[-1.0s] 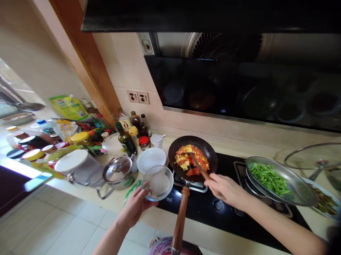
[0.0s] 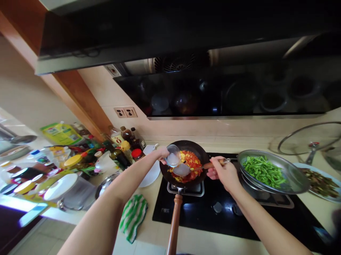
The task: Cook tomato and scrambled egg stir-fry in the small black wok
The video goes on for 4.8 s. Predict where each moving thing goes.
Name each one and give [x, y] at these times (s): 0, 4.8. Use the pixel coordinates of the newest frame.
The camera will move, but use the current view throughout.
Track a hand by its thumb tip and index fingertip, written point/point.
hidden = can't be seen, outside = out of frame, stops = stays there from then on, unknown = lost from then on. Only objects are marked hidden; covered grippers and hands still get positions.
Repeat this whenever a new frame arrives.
small clear glass bowl: [172, 156] outside
left hand: [174, 152]/[171, 152] outside
right hand: [211, 158]/[212, 161] outside

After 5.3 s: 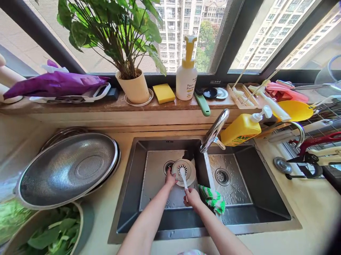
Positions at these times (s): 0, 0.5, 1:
left hand: [176, 171]/[174, 170] [184, 185]/[183, 186] [177, 179]/[176, 178]
right hand: [181, 189]/[182, 194] [218, 144]/[219, 142] [218, 140]/[217, 139]

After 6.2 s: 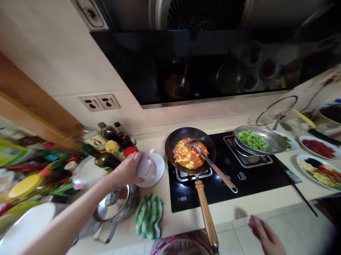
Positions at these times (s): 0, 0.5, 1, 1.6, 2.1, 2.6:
metal spatula with wooden handle: [212, 165] [216, 157] [209, 158] [219, 147] [205, 143] [203, 160]
white seasoning box with flip lid: [145, 166] [179, 206] [176, 203] [175, 208] stops
small white seasoning spoon: [151, 152] [184, 193] [181, 194] [182, 199] stops
left hand: [142, 177]/[145, 154] [179, 223]/[177, 191] [174, 213]/[164, 195] [173, 226]/[169, 223] [219, 239]/[213, 220] [225, 246]/[213, 222]
right hand: [255, 217]/[251, 219] [235, 173]/[228, 166] [233, 169]/[223, 165] [237, 157]/[230, 152] [211, 141]/[209, 143] [219, 176]/[212, 179]

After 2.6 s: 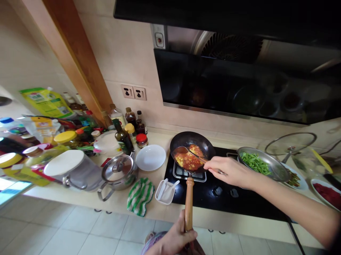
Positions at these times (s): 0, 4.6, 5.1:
metal spatula with wooden handle: [201, 160] [209, 178] [209, 178]
yellow sauce squeeze bottle: hidden outside [128, 177]
right hand: [210, 170]/[204, 172] outside [166, 133]/[160, 134]

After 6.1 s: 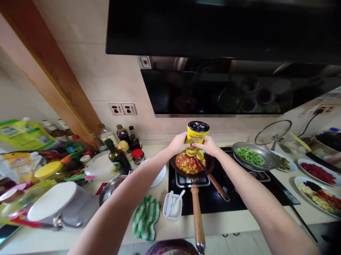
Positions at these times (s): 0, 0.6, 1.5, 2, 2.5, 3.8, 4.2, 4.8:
white seasoning box with flip lid: [173, 205] [173, 205] [173, 205] [173, 205] [173, 205] [173, 205] [173, 205] [169, 199]
yellow sauce squeeze bottle: [196, 137] [197, 136] [196, 137] [192, 155] [92, 235] hidden hidden hidden
left hand: [192, 147]/[194, 138] [193, 144]/[195, 137] [192, 145]/[195, 137] [188, 151]/[189, 144] outside/[98, 210] unknown
right hand: [192, 146]/[191, 139] [192, 144]/[192, 137] [192, 143]/[191, 138] [191, 154]/[186, 146] [94, 218]/[76, 201] [183, 200]/[181, 195] [182, 196]/[182, 199] [185, 200]/[182, 206]

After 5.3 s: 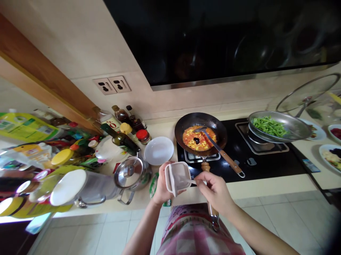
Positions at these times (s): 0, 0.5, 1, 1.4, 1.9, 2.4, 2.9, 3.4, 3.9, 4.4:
white seasoning box with flip lid: [178, 176] [182, 170] [183, 165] [183, 163] [181, 160] [175, 165] [176, 169] [175, 171] [178, 172] [175, 166]
small white seasoning spoon: [192, 182] [199, 174] [199, 169] [198, 166] [198, 160] [202, 132] [199, 126] [225, 129] [224, 130] [197, 147]
left hand: [184, 189]/[170, 164] [188, 183]/[174, 159] [189, 177]/[175, 156] [189, 174]/[176, 154] [188, 171]/[175, 153] [181, 175]/[168, 158] [181, 179]/[168, 161] [181, 181]/[169, 163] [184, 181]/[172, 163] [181, 178]/[169, 159]
right hand: [196, 181]/[195, 186] [210, 173]/[208, 179] [210, 168]/[208, 174] [208, 165]/[206, 171] [211, 158]/[210, 162] [213, 134]/[214, 136] [207, 126]/[207, 128] [235, 128]/[234, 128] [232, 129]/[231, 131] [207, 143]/[207, 146]

